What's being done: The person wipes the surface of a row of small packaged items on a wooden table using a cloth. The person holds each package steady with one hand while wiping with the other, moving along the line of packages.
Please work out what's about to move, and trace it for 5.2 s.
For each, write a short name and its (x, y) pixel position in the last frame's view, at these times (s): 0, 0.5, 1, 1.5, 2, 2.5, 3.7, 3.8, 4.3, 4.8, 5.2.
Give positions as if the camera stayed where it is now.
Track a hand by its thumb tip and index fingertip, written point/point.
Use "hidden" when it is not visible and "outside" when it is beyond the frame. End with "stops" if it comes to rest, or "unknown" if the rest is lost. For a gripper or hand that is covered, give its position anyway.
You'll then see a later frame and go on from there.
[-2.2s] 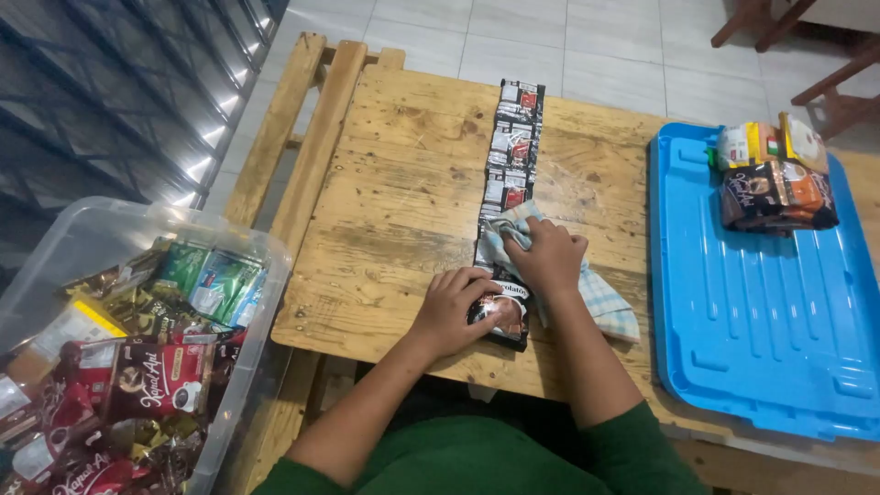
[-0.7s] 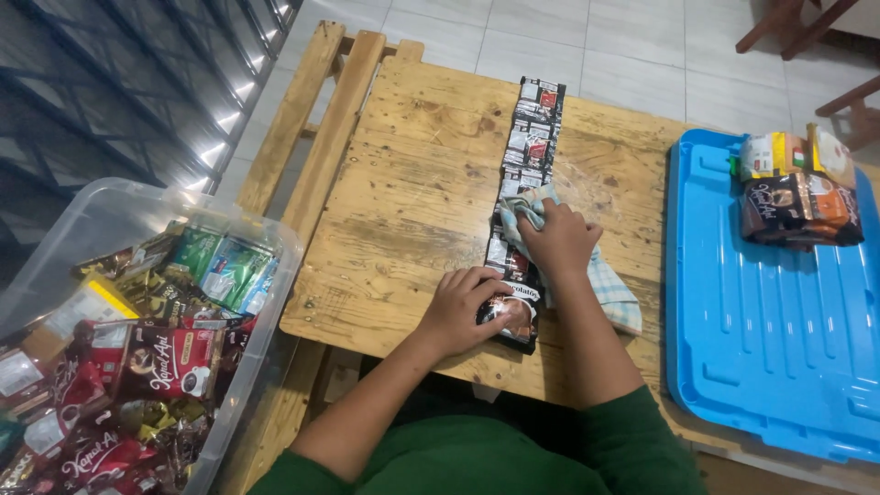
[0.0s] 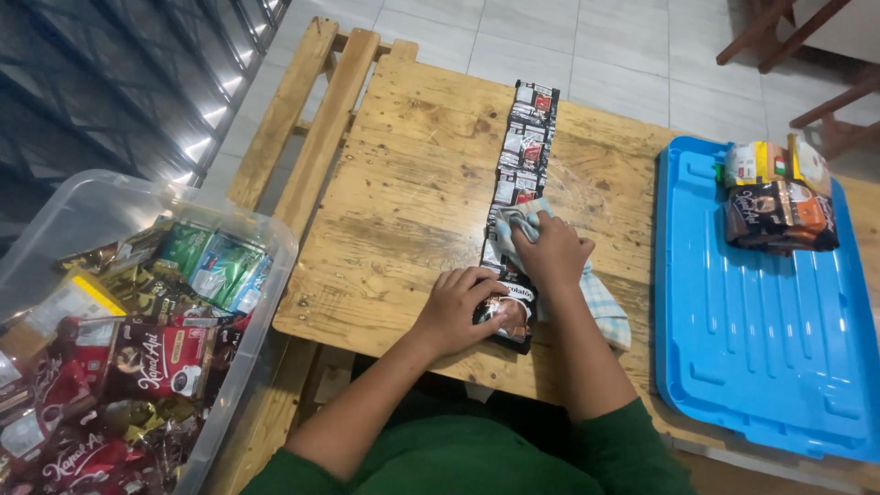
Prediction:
light blue and white checked cloth: (587, 283) (588, 269) (590, 288) (590, 266) (593, 285) (592, 270) (594, 266) (595, 269) (593, 286) (592, 267) (595, 289)
right hand: (512, 228)/(532, 231) (515, 218)/(535, 217) (512, 240)/(531, 240) (515, 212)/(536, 214) (513, 243)/(532, 238) (518, 216)/(539, 217) (523, 213)/(542, 214) (520, 221)/(539, 220) (515, 238)/(535, 236) (518, 221)/(537, 218) (518, 246)/(537, 240)

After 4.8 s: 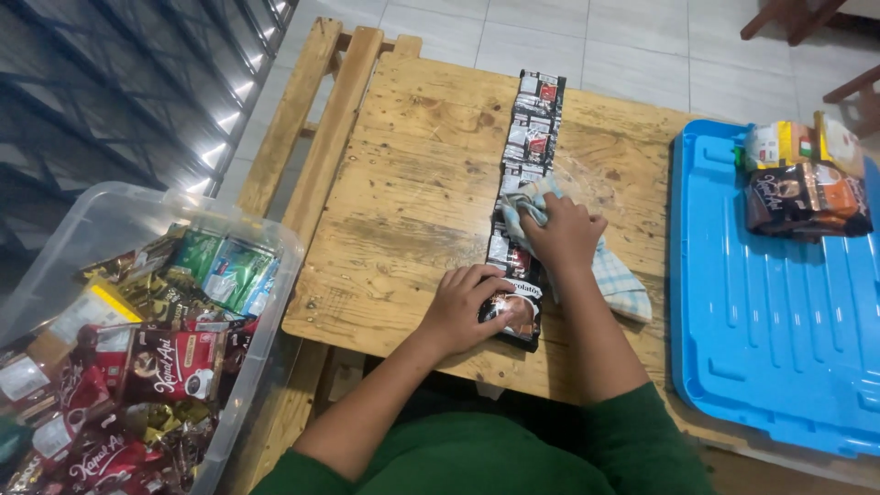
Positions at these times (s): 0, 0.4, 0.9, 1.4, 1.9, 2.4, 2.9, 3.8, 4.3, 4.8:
light blue and white checked cloth: (600, 261) (603, 283) (601, 260) (605, 285) (601, 267) (597, 273) (593, 265) (592, 273) (589, 254) (592, 275)
right hand: (522, 216)/(542, 212) (522, 242)/(542, 235) (526, 207)/(547, 209) (524, 250)/(542, 241) (521, 221)/(543, 220) (512, 241)/(534, 232) (509, 229)/(530, 220) (506, 242)/(525, 234) (506, 215)/(527, 212) (503, 241)/(522, 236)

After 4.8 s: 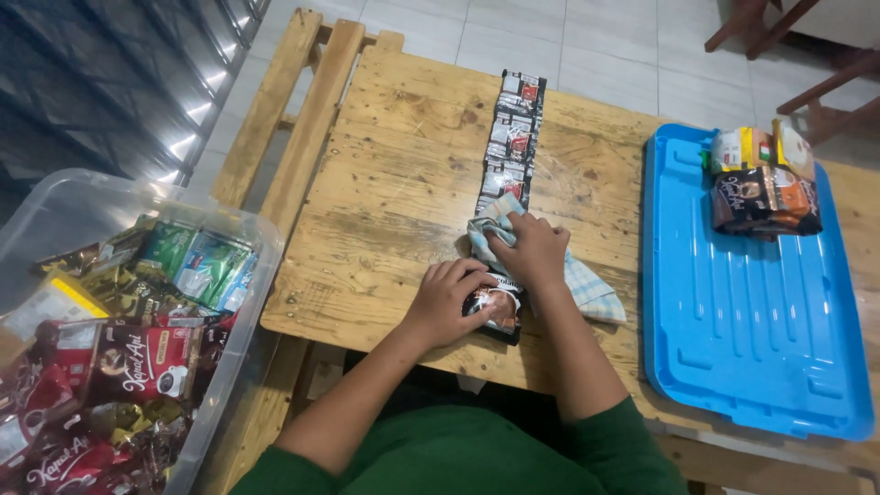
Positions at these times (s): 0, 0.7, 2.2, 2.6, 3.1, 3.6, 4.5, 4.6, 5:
right hand: (485, 236)/(503, 232) (492, 211)/(510, 204) (497, 233)/(515, 227) (497, 217)/(514, 214) (498, 228)/(515, 221) (497, 217)/(515, 216) (498, 226)/(519, 222) (499, 217)/(519, 214) (500, 212)/(520, 208)

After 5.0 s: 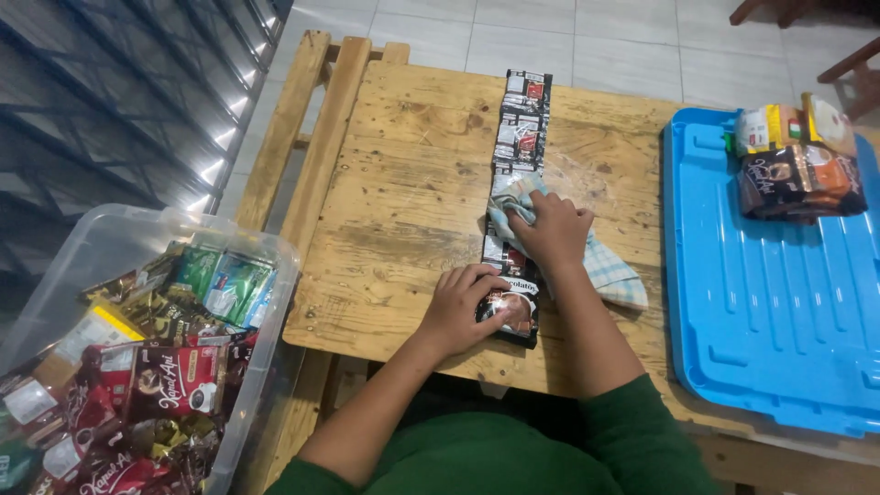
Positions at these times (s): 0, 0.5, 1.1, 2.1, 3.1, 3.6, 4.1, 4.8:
light blue and white checked cloth: (590, 252) (592, 267) (589, 252) (590, 264) (590, 262) (592, 264) (592, 265) (597, 277)
right hand: (508, 215)/(529, 209) (506, 233)/(527, 227) (506, 213)/(528, 207) (505, 228)/(526, 221) (506, 233)/(526, 223) (507, 233)/(526, 223) (509, 232)/(527, 226) (542, 252)/(538, 251)

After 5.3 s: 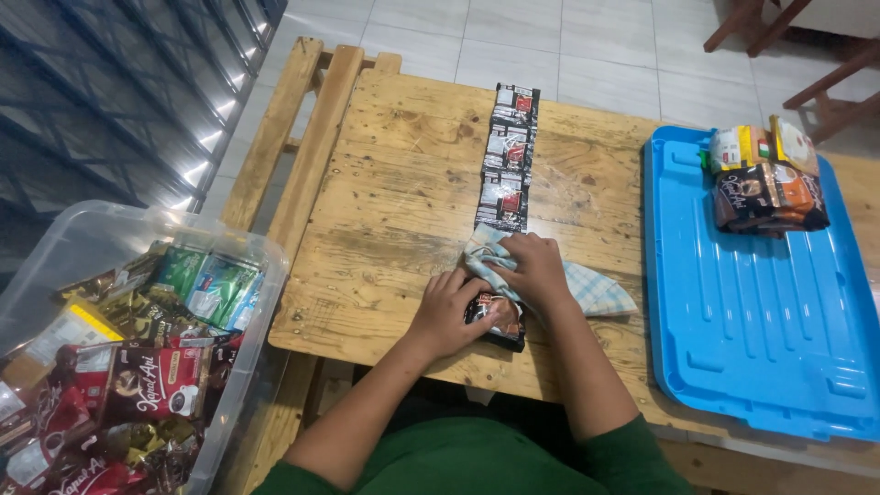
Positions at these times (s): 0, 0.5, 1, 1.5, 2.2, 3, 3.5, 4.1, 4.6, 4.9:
light blue and white checked cloth: (569, 281) (571, 269) (575, 270) (575, 273) (576, 272) (582, 284) (581, 274) (580, 275) (579, 270) (578, 261)
right hand: (484, 268)/(497, 258) (487, 242)/(507, 229) (487, 242)/(511, 237) (492, 236)/(513, 233) (494, 232)/(514, 231) (499, 258)/(516, 228) (506, 234)/(522, 216) (507, 242)/(514, 217) (511, 228)/(524, 204) (518, 218)/(525, 185)

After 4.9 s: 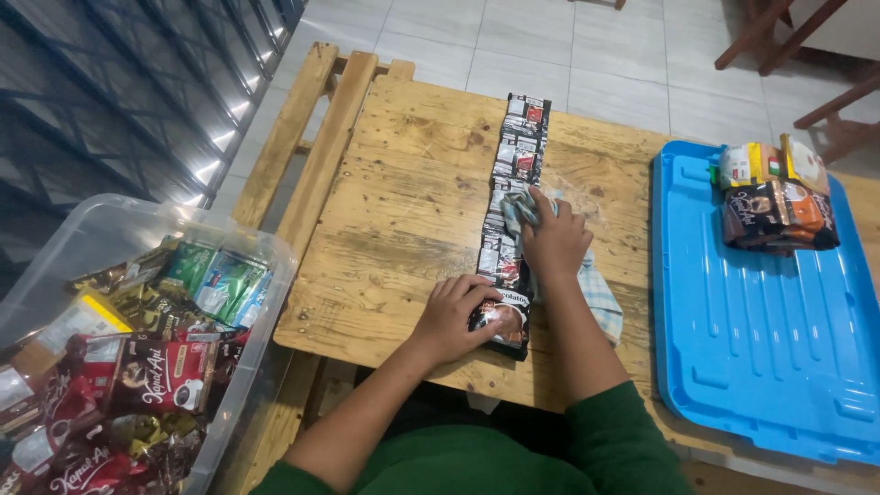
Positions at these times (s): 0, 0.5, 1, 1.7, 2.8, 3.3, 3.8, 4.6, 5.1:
light blue and white checked cloth: (584, 271) (592, 278) (594, 294) (593, 301) (573, 300) (578, 302) (582, 291) (564, 314) (562, 311)
left hand: (503, 325)/(499, 300) (503, 326)/(499, 300) (503, 324)/(499, 299) (503, 325)/(499, 301) (503, 326)/(498, 299) (505, 323)/(489, 298) (502, 323)/(490, 291) (500, 342)/(479, 258) (508, 345)/(471, 251)
right hand: (526, 226)/(534, 193) (524, 245)/(524, 219) (522, 273)/(521, 248) (520, 267)/(525, 240) (554, 274)/(558, 259) (503, 282)/(503, 262) (508, 255)/(514, 237) (486, 307)/(484, 285) (486, 308)/(491, 285)

